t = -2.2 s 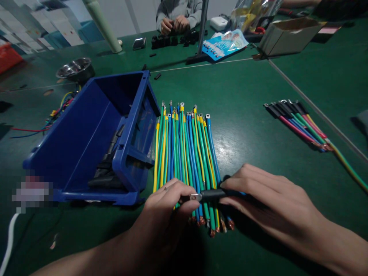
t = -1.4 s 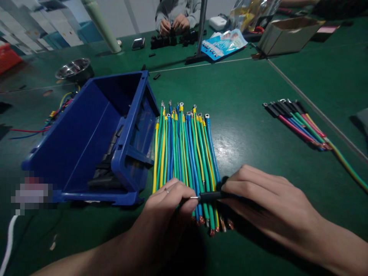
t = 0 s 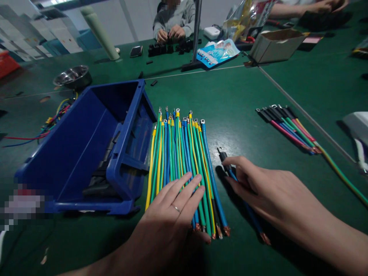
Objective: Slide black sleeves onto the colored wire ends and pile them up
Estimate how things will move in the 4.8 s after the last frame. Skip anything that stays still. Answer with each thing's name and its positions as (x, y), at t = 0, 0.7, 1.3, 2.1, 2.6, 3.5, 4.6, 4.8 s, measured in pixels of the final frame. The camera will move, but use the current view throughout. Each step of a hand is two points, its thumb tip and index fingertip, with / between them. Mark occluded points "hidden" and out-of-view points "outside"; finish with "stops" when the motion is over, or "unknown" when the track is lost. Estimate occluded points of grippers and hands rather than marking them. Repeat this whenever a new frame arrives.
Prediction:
blue wire with metal lug: (244, 198) (226, 166) (252, 145) (288, 136) stops
black sleeve: (224, 159) (225, 143) (231, 126) (267, 117) (264, 118) stops
left hand: (212, 232)/(206, 190) (211, 238)/(204, 189) (207, 229)/(203, 189) (209, 230)/(203, 188) (210, 240)/(201, 188) (205, 229)/(203, 191) (196, 221)/(206, 195) (197, 220)/(206, 195)
right hand: (233, 180)/(225, 169) (232, 179)/(220, 168) (254, 161)/(256, 161) (295, 152)/(305, 165) (277, 149)/(274, 144) (210, 238)/(197, 178) (215, 250)/(199, 186) (215, 250)/(198, 190)

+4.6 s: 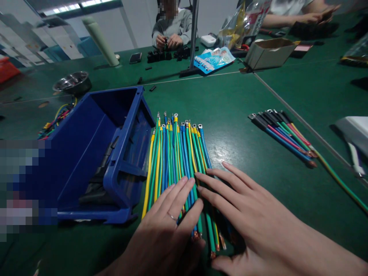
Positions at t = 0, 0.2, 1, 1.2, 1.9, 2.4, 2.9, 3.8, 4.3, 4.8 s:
yellow-green wire with ring terminal: hidden hidden hidden hidden (197, 183) (197, 185) (229, 159) (245, 172) (219, 197) (218, 197)
left hand: (194, 228)/(204, 201) (195, 228)/(204, 201) (198, 229)/(215, 213) (200, 235)/(219, 219) (198, 237)/(224, 220) (206, 243)/(225, 216) (202, 243)/(217, 220) (203, 241)/(212, 207) (195, 235)/(210, 204) (210, 254)/(208, 206)
right hand: (215, 259)/(197, 192) (214, 259)/(197, 196) (209, 204)/(196, 193) (207, 206)/(198, 199) (207, 204)/(198, 197) (205, 205)/(199, 198) (244, 167)/(232, 166) (237, 168)/(240, 165) (217, 188)/(209, 175) (218, 189)/(208, 172)

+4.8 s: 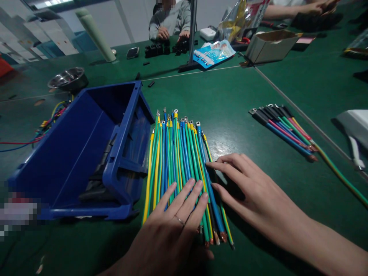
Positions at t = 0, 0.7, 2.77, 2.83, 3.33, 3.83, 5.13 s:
yellow-green wire with ring terminal: (219, 192) (218, 191) (236, 159) (236, 158) (244, 164) (242, 164) (246, 194)
left hand: (211, 247)/(209, 201) (204, 238)/(209, 207) (119, 167)/(131, 173) (121, 169)/(135, 179) (111, 153)/(114, 145) (162, 246)/(174, 214) (170, 211)/(186, 216)
right hand: (218, 184)/(208, 167) (217, 183)/(208, 166) (233, 163)/(227, 153) (236, 163)/(228, 149) (238, 166)/(236, 163) (234, 168)/(232, 164) (225, 198)/(233, 199)

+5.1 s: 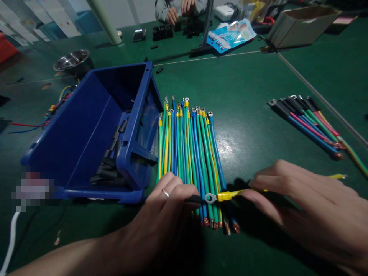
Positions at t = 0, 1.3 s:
black sleeve: (194, 200) (216, 195)
left hand: (181, 199)/(198, 206) (192, 200)/(201, 199)
right hand: (245, 191)/(252, 192) (244, 192)/(237, 193)

